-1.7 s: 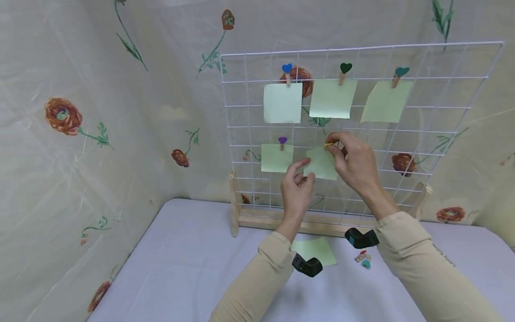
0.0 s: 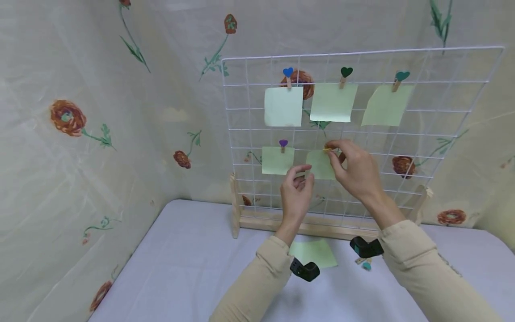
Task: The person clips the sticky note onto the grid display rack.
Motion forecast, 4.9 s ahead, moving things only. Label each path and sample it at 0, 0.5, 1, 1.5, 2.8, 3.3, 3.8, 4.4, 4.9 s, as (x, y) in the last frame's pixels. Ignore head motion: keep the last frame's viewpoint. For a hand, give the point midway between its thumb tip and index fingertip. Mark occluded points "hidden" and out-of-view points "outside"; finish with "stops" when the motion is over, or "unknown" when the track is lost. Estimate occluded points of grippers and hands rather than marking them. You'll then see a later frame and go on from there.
left hand: (318, 169) (316, 171) (315, 175) (311, 181) (299, 221) (301, 228) (304, 232) (315, 243) (316, 250)
right hand: (333, 152) (340, 152) (351, 167) (353, 186) (361, 235) (371, 242) (369, 244) (372, 245) (373, 243)

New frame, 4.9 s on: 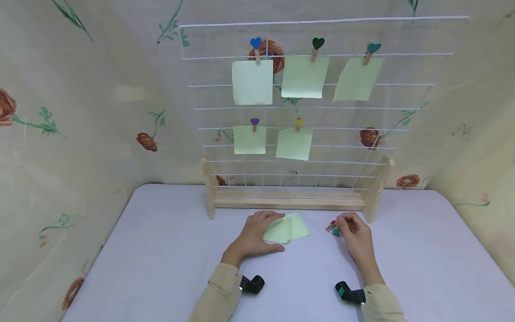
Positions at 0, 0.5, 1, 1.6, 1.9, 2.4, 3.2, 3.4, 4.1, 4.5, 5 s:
light green sticky note: (278, 230) (276, 229) (274, 217) (270, 211) (264, 222) (268, 224) (269, 221) (270, 222) (270, 221) stops
teal heart clothespin: (336, 232) (336, 232) (336, 232) (336, 232) (336, 232) (336, 232) (335, 229) (336, 229) (335, 225) (337, 221) (337, 220)
left hand: (292, 226) (290, 222) (283, 214) (268, 203) (267, 202) (270, 204) stops
right hand: (342, 214) (341, 215) (342, 215) (342, 214) (343, 216) (343, 223) (336, 226) (336, 225) (335, 220) (337, 216) (336, 215)

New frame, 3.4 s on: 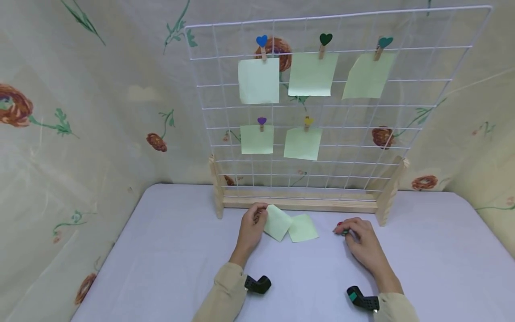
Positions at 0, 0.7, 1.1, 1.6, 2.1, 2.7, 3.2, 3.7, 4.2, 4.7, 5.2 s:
light green sticky note: (278, 223) (278, 222) (279, 222) (282, 221) (285, 217) (302, 210) (317, 204) (325, 200) (336, 199) (342, 184) (345, 173)
teal heart clothespin: (346, 232) (345, 228) (347, 224) (347, 222) (349, 221) (349, 212) (354, 202) (362, 188) (367, 175) (367, 165) (368, 154)
left hand: (276, 205) (277, 205) (277, 205) (279, 206) (281, 204) (298, 196) (310, 191) (318, 188) (328, 185) (335, 178) (337, 173)
right hand: (346, 228) (346, 223) (348, 218) (347, 217) (348, 216) (350, 208) (356, 198) (364, 183) (369, 173) (370, 165) (371, 154)

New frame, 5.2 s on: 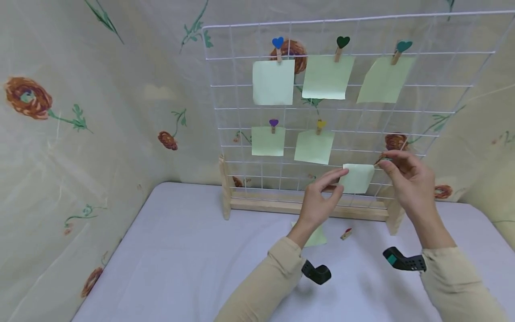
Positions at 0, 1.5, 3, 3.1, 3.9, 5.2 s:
light green sticky note: (356, 178) (366, 160) (363, 151) stops
teal heart clothespin: (381, 159) (380, 139) (372, 129) (371, 129) (369, 130) (367, 131)
left hand: (349, 177) (357, 161) (356, 149) stops
right hand: (384, 159) (384, 139) (377, 130) (376, 130) (373, 129) (370, 130)

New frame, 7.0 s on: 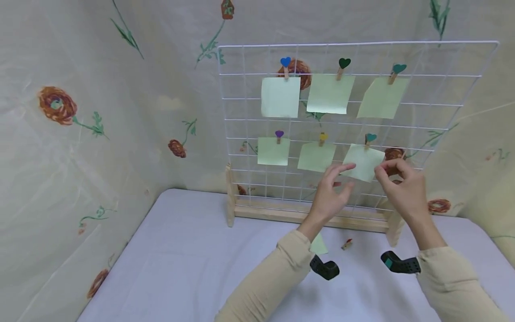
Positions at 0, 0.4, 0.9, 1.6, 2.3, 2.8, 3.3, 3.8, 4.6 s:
light green sticky note: (318, 244) (318, 244) (318, 244) (318, 244) (318, 244) (318, 244) (316, 243) (320, 240) (310, 215)
left hand: (357, 173) (351, 180) (340, 191) (332, 209) (327, 221) (326, 225) (322, 229) (319, 226) (301, 211)
right hand: (379, 169) (372, 178) (362, 194) (356, 211) (361, 223) (365, 228) stops

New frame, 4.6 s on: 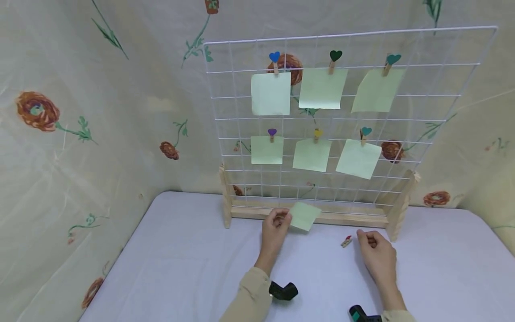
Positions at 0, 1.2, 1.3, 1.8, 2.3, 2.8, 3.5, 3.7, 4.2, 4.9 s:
light green sticky note: (303, 216) (272, 192) (271, 190) (269, 187) (269, 187) (270, 186) stops
red heart clothespin: (347, 241) (342, 237) (341, 235) (332, 231) (318, 225) (312, 213) (303, 204) (300, 202) (297, 193) (288, 184)
left hand: (298, 209) (271, 190) (269, 188) (268, 187) (268, 188) (269, 187) (270, 188) stops
right hand: (363, 229) (344, 231) (343, 230) (338, 226) (326, 218) (319, 210) (310, 200) (307, 198) (304, 191) (296, 184)

